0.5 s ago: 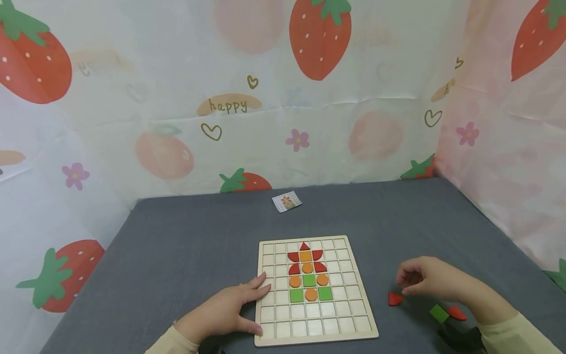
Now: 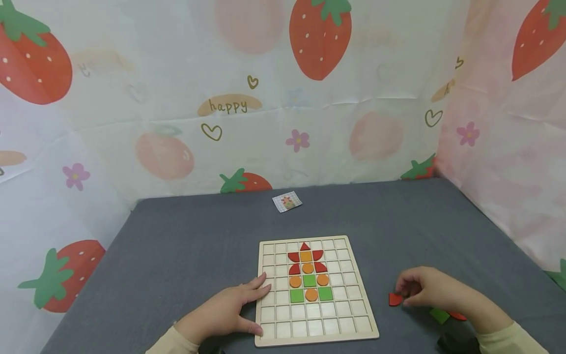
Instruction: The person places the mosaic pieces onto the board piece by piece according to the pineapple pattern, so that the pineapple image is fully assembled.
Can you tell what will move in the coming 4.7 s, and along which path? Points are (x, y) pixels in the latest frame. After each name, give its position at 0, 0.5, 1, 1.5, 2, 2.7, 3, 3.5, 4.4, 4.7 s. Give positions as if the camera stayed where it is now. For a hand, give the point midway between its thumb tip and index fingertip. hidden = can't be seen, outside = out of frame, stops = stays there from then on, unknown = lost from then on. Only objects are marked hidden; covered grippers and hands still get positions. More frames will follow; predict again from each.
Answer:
red quarter-circle mosaic piece: (395, 299) (393, 301) (390, 302) (390, 304) (388, 304) (372, 293) (348, 290) (309, 301) (298, 312) (299, 312)
right hand: (388, 291) (382, 293) (380, 292) (381, 295) (377, 294) (360, 283) (341, 280) (305, 289) (295, 298) (295, 298)

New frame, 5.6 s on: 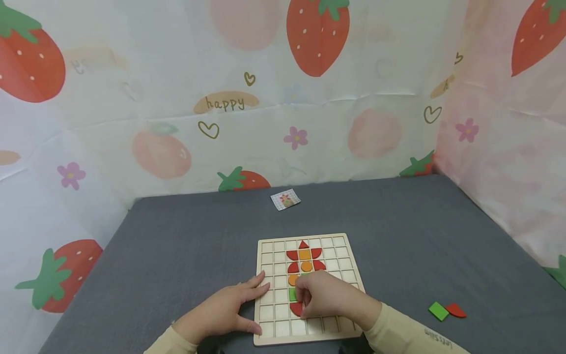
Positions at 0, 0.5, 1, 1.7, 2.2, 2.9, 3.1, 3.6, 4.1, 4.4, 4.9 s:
green square mosaic piece: (439, 311) (439, 311) (439, 311) (439, 311) (439, 311) (439, 311) (439, 311) (437, 311) (437, 313) (436, 312) (412, 292)
right hand: (298, 301) (298, 297) (297, 296) (327, 275) (362, 273) (413, 289) (418, 293) (421, 299) (427, 303) (425, 300) (402, 282)

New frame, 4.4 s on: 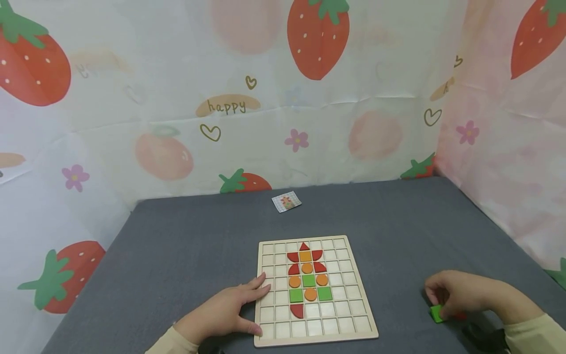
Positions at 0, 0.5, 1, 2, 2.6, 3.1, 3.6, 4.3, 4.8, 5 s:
green square mosaic piece: (437, 314) (413, 293) (374, 281) (317, 298) (312, 308) stops
right hand: (426, 302) (403, 284) (366, 272) (313, 285) (309, 293) (309, 297) (309, 296) (337, 270) (369, 271) (383, 273)

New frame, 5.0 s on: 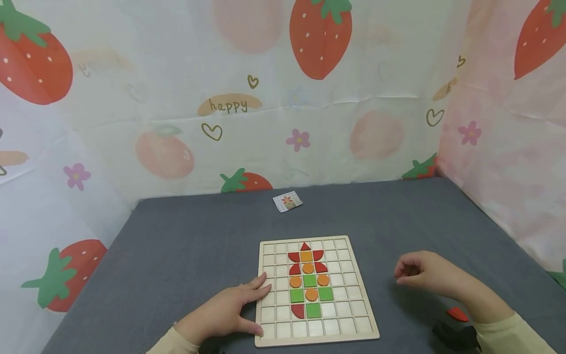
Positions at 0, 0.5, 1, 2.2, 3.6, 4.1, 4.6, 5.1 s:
red quarter-circle mosaic piece: (457, 315) (457, 315) (457, 315) (451, 308) (365, 299) (339, 307) (328, 309) (327, 309)
right hand: (384, 273) (411, 283) (431, 290) (434, 302) (356, 292) (334, 297) (325, 298) (325, 297)

